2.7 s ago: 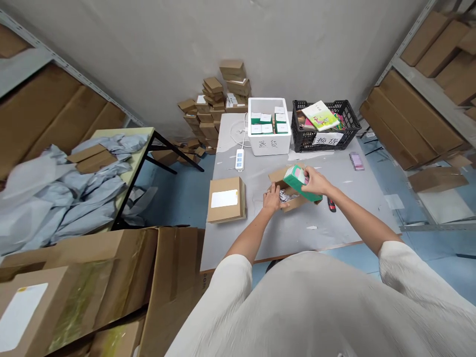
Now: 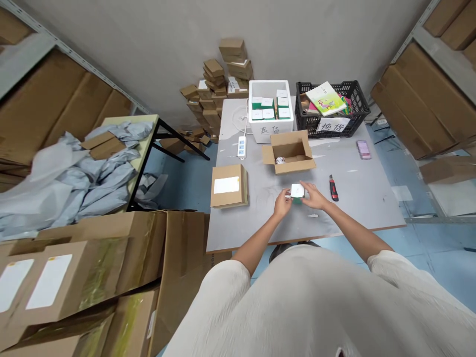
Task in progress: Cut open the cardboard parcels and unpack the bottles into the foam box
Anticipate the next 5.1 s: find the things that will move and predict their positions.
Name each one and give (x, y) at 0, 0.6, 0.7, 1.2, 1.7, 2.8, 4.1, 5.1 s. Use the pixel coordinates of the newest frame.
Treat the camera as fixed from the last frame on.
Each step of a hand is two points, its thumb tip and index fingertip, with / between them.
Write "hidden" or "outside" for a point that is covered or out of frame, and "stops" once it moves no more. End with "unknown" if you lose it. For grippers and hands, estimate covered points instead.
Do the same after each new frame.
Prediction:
cream bottle: hidden hidden hidden hidden hidden (296, 192) (299, 177) (295, 173)
left hand: (291, 199)/(291, 190) (294, 201)/(291, 184) (295, 200)/(291, 184) (297, 202)/(293, 184) (295, 202)/(295, 187) (294, 203)/(292, 197) (293, 204)/(290, 184) (296, 181)/(295, 175)
right hand: (302, 199)/(298, 181) (304, 198)/(300, 187) (304, 198)/(300, 187) (302, 179)/(303, 179) (298, 193)/(297, 184) (299, 195)/(299, 194) (300, 169)/(307, 165) (297, 166)/(292, 169)

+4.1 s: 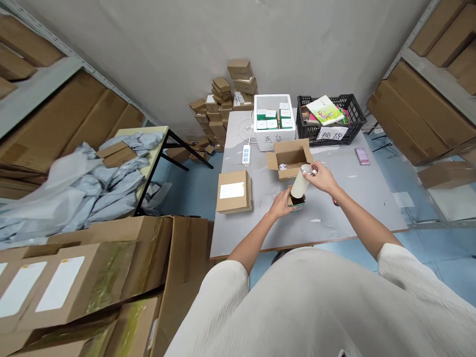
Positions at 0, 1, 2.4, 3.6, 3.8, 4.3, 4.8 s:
left hand: (296, 208)/(293, 189) (299, 184)/(298, 180) (300, 185)/(295, 175) (296, 180)/(303, 180) (302, 181)/(300, 180) (294, 172)/(306, 183) (301, 179)/(301, 179)
right hand: (302, 174)/(309, 170) (300, 170)/(295, 173) (308, 166)/(303, 170) (307, 165)/(301, 168) (303, 166)/(303, 168) (308, 161)/(303, 171) (307, 165)/(305, 166)

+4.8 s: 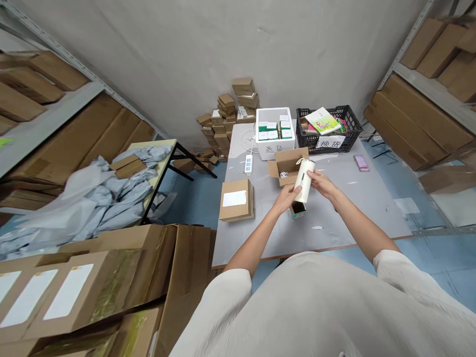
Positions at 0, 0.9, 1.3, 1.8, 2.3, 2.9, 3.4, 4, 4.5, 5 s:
cream bottle: (303, 180) (297, 181) (293, 188) (297, 193) (301, 197) (299, 202) (297, 205) (297, 205) hidden hidden
left hand: (301, 185)/(301, 185) (300, 195)/(297, 186) (299, 201)/(294, 192) (302, 201)/(296, 192) (300, 212)/(294, 196) (299, 213)/(296, 198) (298, 216)/(295, 199) (294, 213)/(290, 206) (291, 209)/(291, 200) (297, 213)/(296, 203)
right hand: (306, 172)/(305, 173) (297, 188)/(298, 166) (297, 191)/(292, 176) (294, 192)/(296, 185) (304, 196)/(302, 188) (299, 207)/(298, 198) (298, 209)/(299, 197) (304, 205)/(304, 200) (304, 206)/(303, 199) (305, 208)/(302, 202)

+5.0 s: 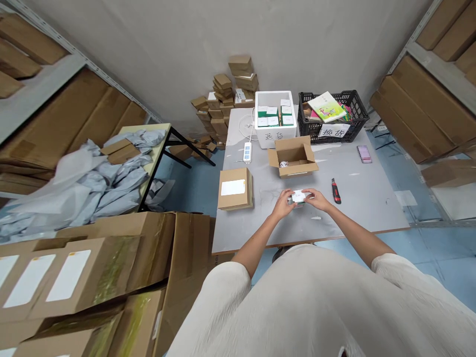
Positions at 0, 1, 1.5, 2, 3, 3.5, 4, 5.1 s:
green and white product carton: (298, 198) (299, 199) (295, 198) (293, 179) (270, 81) (282, 111) (286, 110) (286, 110)
left hand: (296, 204)/(295, 194) (294, 204)/(296, 195) (290, 203)/(293, 192) (281, 177)/(283, 167) (278, 168)/(282, 164) (275, 169)/(280, 164) (274, 170)/(279, 166) (279, 169)/(278, 166)
right hand: (304, 199)/(302, 193) (303, 206)/(301, 197) (299, 204)/(298, 195) (297, 182)/(300, 169) (269, 83)/(275, 76) (272, 110)/(273, 109) (280, 114)/(280, 114) (312, 162)/(309, 163)

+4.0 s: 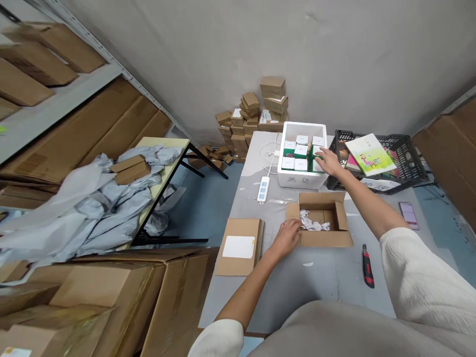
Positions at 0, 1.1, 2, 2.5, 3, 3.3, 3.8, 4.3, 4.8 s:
open cardboard box with crumpled paper: (320, 219) (324, 220) (394, 248) (461, 260) (452, 271) stops
left hand: (298, 232)/(305, 226) (307, 240)/(305, 228) (388, 263)/(377, 244) outside/(464, 252) outside outside/(475, 241) (422, 254)/(407, 234) (319, 269)/(316, 253) (272, 267)/(270, 252)
right hand: (315, 158)/(313, 155) (351, 234)/(345, 228) (453, 293)/(433, 277) outside unknown

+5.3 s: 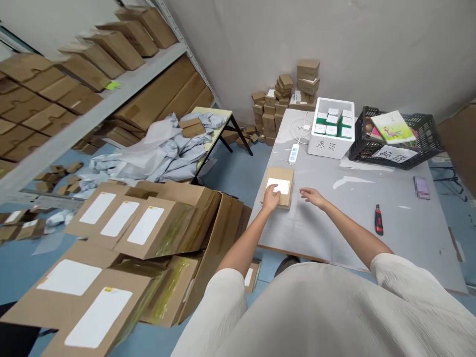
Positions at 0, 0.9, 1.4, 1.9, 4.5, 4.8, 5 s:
sealed cardboard parcel with white label: (278, 186) (305, 189) (329, 194) (336, 196) (338, 197) (336, 203) (336, 206)
right hand: (300, 193)/(298, 190) (312, 197)/(313, 190) (344, 203)/(345, 194) (355, 194)/(355, 184) (370, 194)/(361, 192) (364, 200)/(358, 205) (363, 203)/(358, 204)

